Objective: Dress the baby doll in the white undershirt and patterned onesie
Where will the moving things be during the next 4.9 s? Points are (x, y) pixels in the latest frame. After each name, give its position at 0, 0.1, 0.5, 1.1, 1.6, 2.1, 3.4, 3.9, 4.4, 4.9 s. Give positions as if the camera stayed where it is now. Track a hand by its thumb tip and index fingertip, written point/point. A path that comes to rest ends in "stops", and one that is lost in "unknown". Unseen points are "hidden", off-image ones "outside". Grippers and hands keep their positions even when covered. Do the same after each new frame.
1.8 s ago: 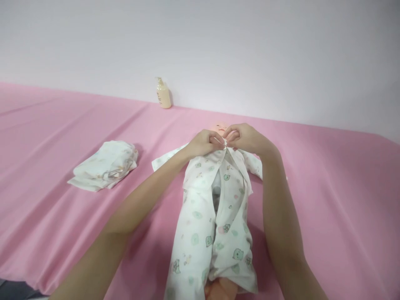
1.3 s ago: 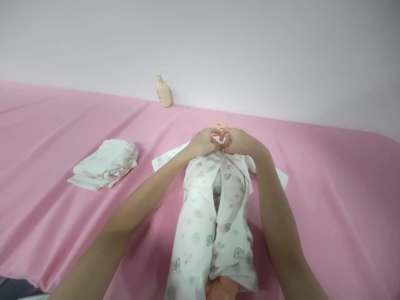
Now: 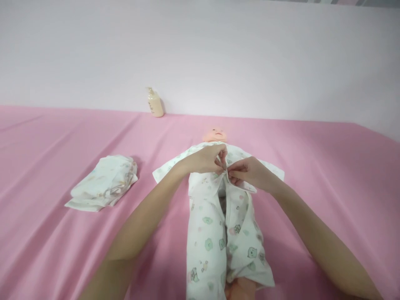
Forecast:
patterned long-sleeved baby top: (222, 162) (222, 162) (225, 163) (222, 165) (225, 172) (223, 179) (223, 174) (224, 179) (219, 168) (221, 167)
left hand: (222, 171)/(224, 162) (220, 170)/(223, 161) (221, 170)/(226, 162) (224, 180)/(227, 165) (223, 195)/(227, 184) (205, 203)/(205, 198) (195, 184)/(198, 183) (210, 195)/(213, 184) (213, 178)/(218, 169) (221, 148)/(224, 147)
right hand: (231, 174)/(228, 177) (230, 175)/(226, 177) (223, 177)/(227, 178) (226, 178)/(228, 178) (232, 186)/(228, 179) (242, 198)/(240, 192) (255, 197)/(249, 195) (249, 183)/(241, 173) (222, 147)/(215, 150) (230, 150)/(226, 142)

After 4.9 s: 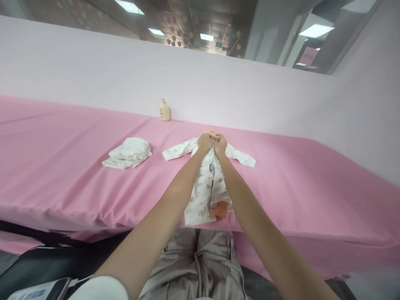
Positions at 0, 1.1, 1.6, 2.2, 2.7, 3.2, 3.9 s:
left hand: (211, 138)/(214, 139) (211, 137)/(213, 135) (212, 142)/(213, 144) (209, 141)/(211, 145) (212, 143)/(212, 145) (212, 145)/(215, 143) (212, 155)/(212, 154)
right hand: (217, 139)/(215, 135) (220, 142)/(221, 137) (216, 146)/(214, 146) (216, 145)/(215, 145) (217, 146)/(216, 145) (218, 148)/(215, 145) (220, 154)/(217, 154)

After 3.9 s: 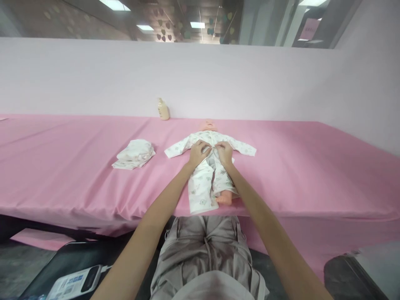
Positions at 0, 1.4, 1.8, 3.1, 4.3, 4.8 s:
patterned baby pants: (211, 182) (211, 182) (211, 182) (211, 184) (215, 206) (212, 243)
left hand: (211, 148)/(212, 147) (212, 154)/(213, 145) (172, 144)/(168, 137) (211, 187)/(206, 167) (205, 212)/(207, 208) (203, 248)/(193, 251)
right hand: (218, 146)/(216, 147) (217, 146)/(216, 147) (256, 146)/(253, 144) (223, 169)/(223, 166) (225, 216)/(222, 206) (226, 248)/(223, 247)

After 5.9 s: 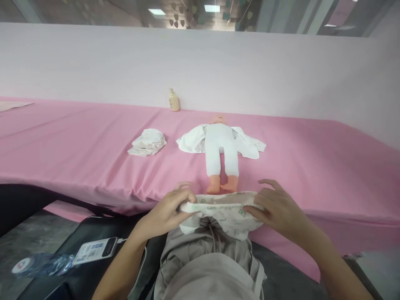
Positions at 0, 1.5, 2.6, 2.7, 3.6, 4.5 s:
patterned baby pants: (222, 214) (232, 199) (232, 220) (230, 220) (249, 201) (229, 231)
left hand: (196, 210)/(190, 211) (200, 187)/(199, 181) (227, 205)/(222, 186) (227, 199)/(229, 194) (234, 232)/(239, 221) (214, 224)/(222, 205)
right hand: (246, 206)/(262, 214) (273, 176)/(262, 170) (254, 209)/(253, 205) (247, 204)/(249, 189) (266, 144)/(257, 138) (228, 269)/(220, 226)

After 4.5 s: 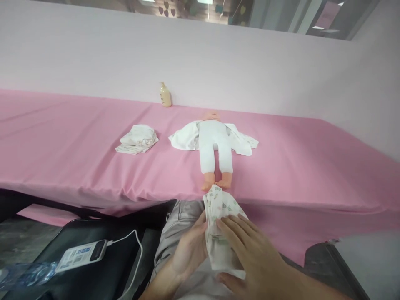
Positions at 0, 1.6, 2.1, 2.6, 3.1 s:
baby doll with white cloth body: (214, 140) (214, 140) (218, 134) (213, 130) (213, 128)
patterned long-sleeved baby top: (215, 137) (226, 139) (228, 139) (230, 135) (232, 140)
patterned baby pants: (224, 227) (153, 123) stops
right hand: (223, 265)/(216, 223) (200, 128)/(200, 126) (197, 130)/(196, 128) (192, 130)/(191, 127) (194, 133)/(193, 126)

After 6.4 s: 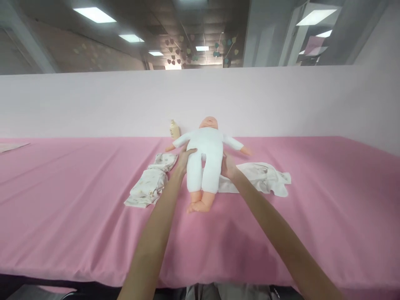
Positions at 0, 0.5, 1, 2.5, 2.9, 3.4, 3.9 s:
baby doll with white cloth body: (206, 149) (198, 152) (198, 157) stops
patterned long-sleeved baby top: (255, 178) (255, 178) (248, 179) hidden hidden outside outside
left hand: (198, 151)/(195, 140) (192, 150)/(188, 146) (192, 159)/(190, 152) unknown
right hand: (219, 150)/(211, 153) (202, 153)/(200, 154) (241, 166)/(239, 167) unknown

